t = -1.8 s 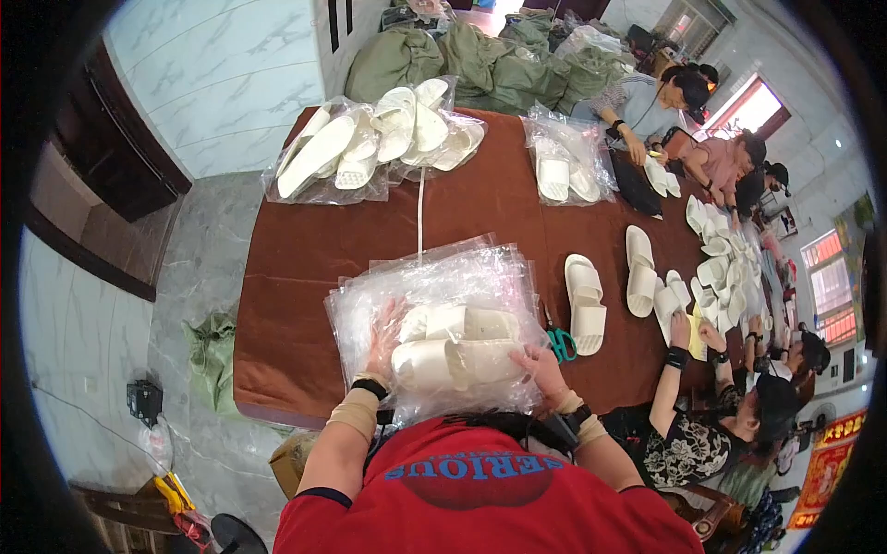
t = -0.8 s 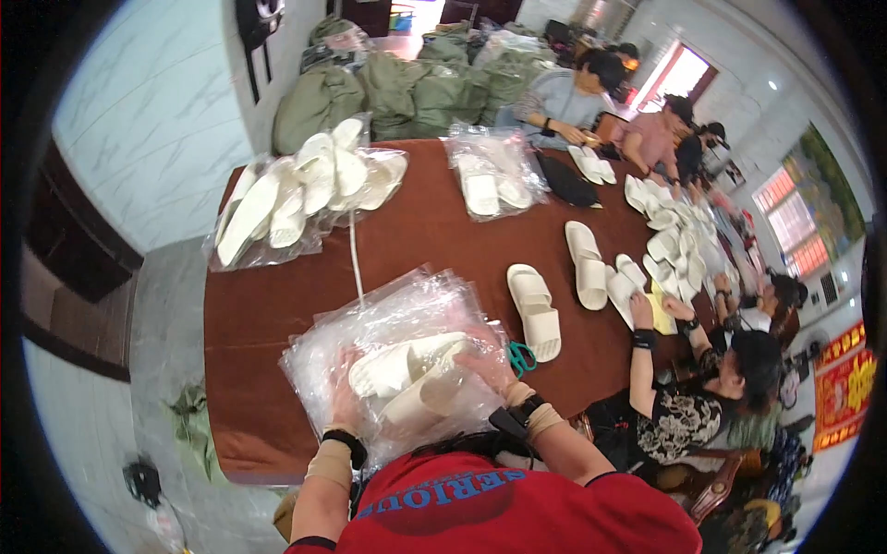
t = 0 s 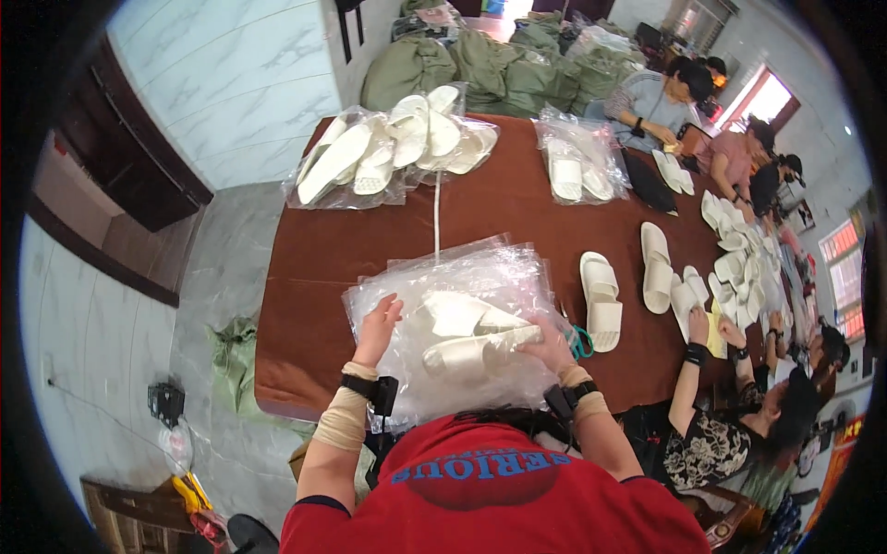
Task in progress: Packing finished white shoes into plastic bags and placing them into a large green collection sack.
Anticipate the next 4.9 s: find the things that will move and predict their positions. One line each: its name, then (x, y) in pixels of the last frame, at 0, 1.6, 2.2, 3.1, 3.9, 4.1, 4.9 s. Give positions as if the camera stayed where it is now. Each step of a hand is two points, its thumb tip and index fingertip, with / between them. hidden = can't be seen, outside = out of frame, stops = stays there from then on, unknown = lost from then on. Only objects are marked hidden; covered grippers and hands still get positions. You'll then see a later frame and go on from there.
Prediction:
white slide slipper: (482, 352) (438, 371) (485, 343) (464, 350) (464, 350) (464, 350) (474, 341)
white slide slipper: (468, 314) (419, 320) (474, 300) (466, 308) (458, 301) stops
teal-handled scissors: (578, 339) (578, 339) (578, 339) (570, 341) (461, 341) (534, 312) (578, 339)
left hand: (398, 303)/(397, 296) (397, 361)/(389, 333) (387, 348)/(385, 327) (424, 317)/(423, 306) (420, 307)/(420, 307) (340, 339)/(344, 338) (293, 461)/(283, 461)
right hand: (518, 349)/(529, 322) (508, 355)/(520, 328) (529, 349)/(536, 328) (569, 350)/(579, 331) (474, 346)/(473, 327) (535, 323)/(534, 298) (487, 331)/(488, 340)

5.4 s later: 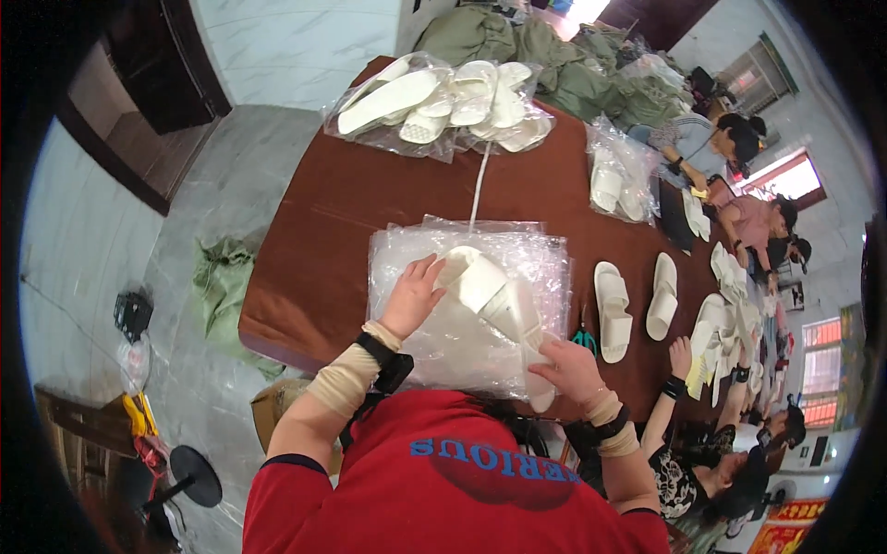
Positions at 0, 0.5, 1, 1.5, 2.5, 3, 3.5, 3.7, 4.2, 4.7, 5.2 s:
white slide slipper: (528, 337) (503, 307) (638, 281) (640, 303) stops
white slide slipper: (478, 284) (466, 280) (639, 255) (638, 279) stops
pink thermos bottle: hidden hidden hidden hidden hidden hidden hidden hidden (597, 425) (514, 356) (473, 356)
pink thermos lid: hidden hidden hidden hidden hidden hidden hidden hidden (608, 442) (564, 407) (495, 349)
left hand: (440, 292)/(441, 265) (427, 291)/(436, 263) (422, 304)/(426, 272) (414, 306)/(416, 272) (510, 379)/(530, 361) (553, 244)/(569, 233) (484, 348)/(494, 328) (486, 341)/(495, 328) (486, 323)/(501, 310) (451, 318)/(465, 296) (461, 389)/(496, 330)
right hand: (533, 368)/(541, 357) (494, 326)/(494, 320) (643, 292)/(648, 284) outside (493, 399)/(492, 396) (493, 341)/(497, 340) (473, 402)/(487, 399) (491, 450)/(505, 449) (593, 441)/(630, 429) (514, 362)/(539, 338) (477, 369)/(489, 340)

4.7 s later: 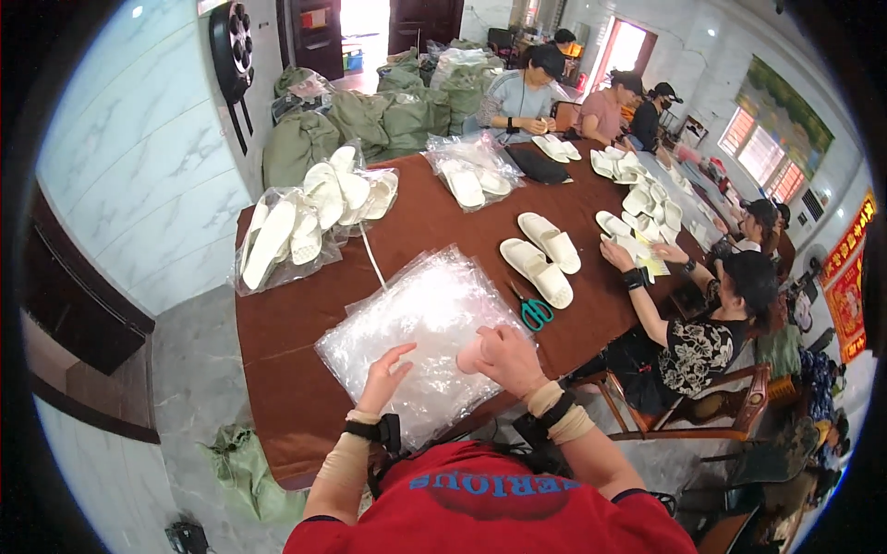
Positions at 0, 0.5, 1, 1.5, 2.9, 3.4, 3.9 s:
pink thermos bottle: (475, 357) (434, 375) (422, 402) (470, 522) outside hidden hidden
pink thermos lid: (529, 359) (439, 357) (446, 335) hidden hidden hidden hidden
left hand: (414, 367)/(412, 345) (449, 404)/(442, 348) (425, 451)/(424, 364) (478, 552)/(510, 491) unknown
right hand: (478, 361)/(481, 331) (437, 378)/(432, 354) (444, 347)/(422, 326) (434, 395)/(430, 372) (435, 385)/(423, 382) (428, 384)/(421, 378) (431, 392)/(419, 387)

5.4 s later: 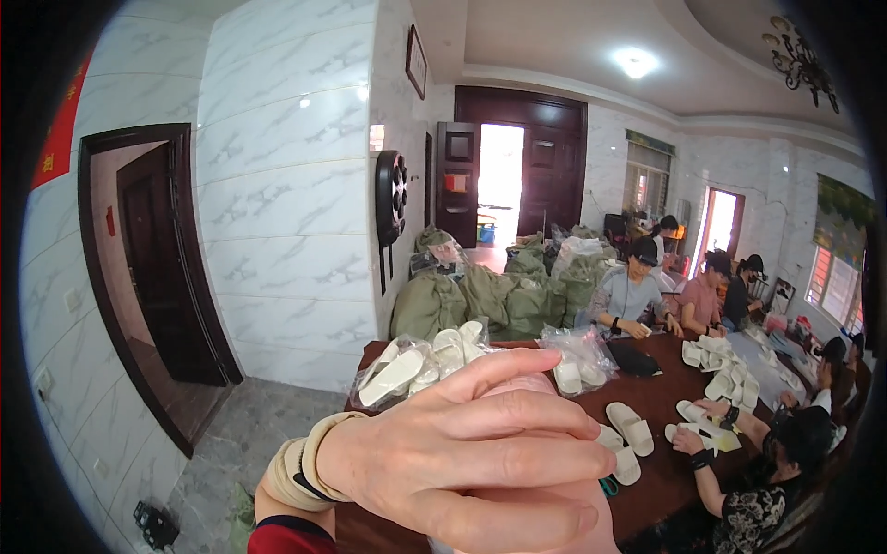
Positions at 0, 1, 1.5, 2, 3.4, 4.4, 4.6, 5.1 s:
pink thermos bottle: (534, 471) (515, 485) (507, 535) (502, 546) (528, 542) (515, 548) (501, 552) (502, 546)
pink thermos lid: hidden hidden (535, 505) (540, 518) (549, 531) (543, 533) (547, 512) (533, 526)
left hand: (539, 490)/(562, 507) (517, 520)/(513, 459) (516, 547)/(530, 516) (509, 540)/(536, 541) outside/(535, 533) outside/(526, 543) (511, 553)/(525, 540) outside/(528, 538)
right hand: (486, 541)/(481, 535) (503, 521)/(510, 502) (535, 520)/(519, 495) (549, 535)/(528, 509) (545, 533)/(538, 519) (542, 552)/(536, 525) (548, 533)/(537, 504) (529, 540)/(523, 516)

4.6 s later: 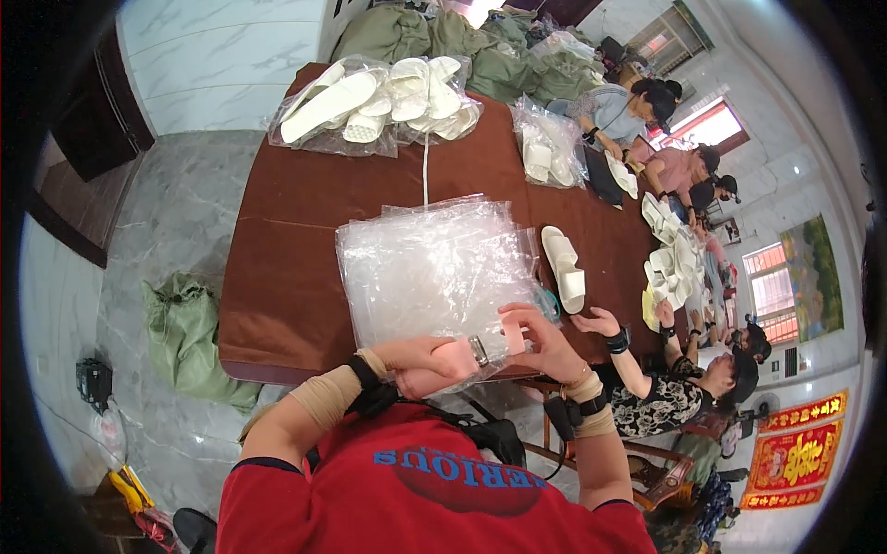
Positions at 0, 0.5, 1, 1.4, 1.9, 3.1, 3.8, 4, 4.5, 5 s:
pink thermos lid: (513, 335) (489, 346) (485, 352) (483, 353) (479, 356) hidden hidden hidden hidden hidden
left hand: (456, 375)/(467, 353) (466, 379)/(471, 352) (462, 377)/(464, 350) (461, 376)/(466, 348) (456, 379)/(458, 348) (385, 302)/(384, 280) (375, 270)/(380, 256) (377, 274)/(384, 261) (373, 317)/(381, 300) (401, 340)/(407, 312)
right hand: (508, 364)/(503, 321) (482, 364)/(479, 329) (485, 359)/(474, 328) (488, 353)/(477, 327) (475, 351)/(478, 340) (467, 365)/(473, 362) (450, 334)/(446, 331) (452, 338)/(450, 336) (477, 395)/(477, 394) (504, 318)/(508, 291)

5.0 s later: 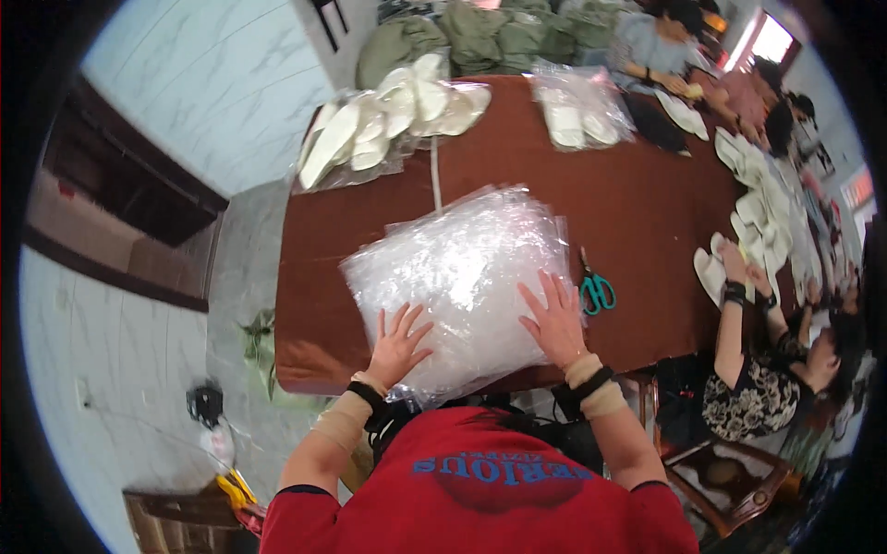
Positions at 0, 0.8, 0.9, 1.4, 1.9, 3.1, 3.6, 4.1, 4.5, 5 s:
bagged pair of white slippers: (328, 143) (328, 143) (328, 143) (319, 145) (281, 205) (448, 282) (449, 283) (455, 278) (455, 282) (469, 268)
left hand: (427, 351)/(429, 323) (375, 277)/(378, 266) (349, 212)/(348, 202) (331, 162)/(323, 141) (236, 192)/(248, 186) outside (264, 427)/(255, 414) (398, 301)/(382, 276) unknown
right hand: (530, 319)/(528, 288) (477, 291)/(474, 263) (479, 293)/(476, 265) (476, 300)/(475, 273) (476, 290)/(472, 260) (499, 315)/(502, 307) (485, 307)/(480, 298) (498, 285)/(486, 269) (523, 274)/(526, 268) (519, 258)/(522, 244)

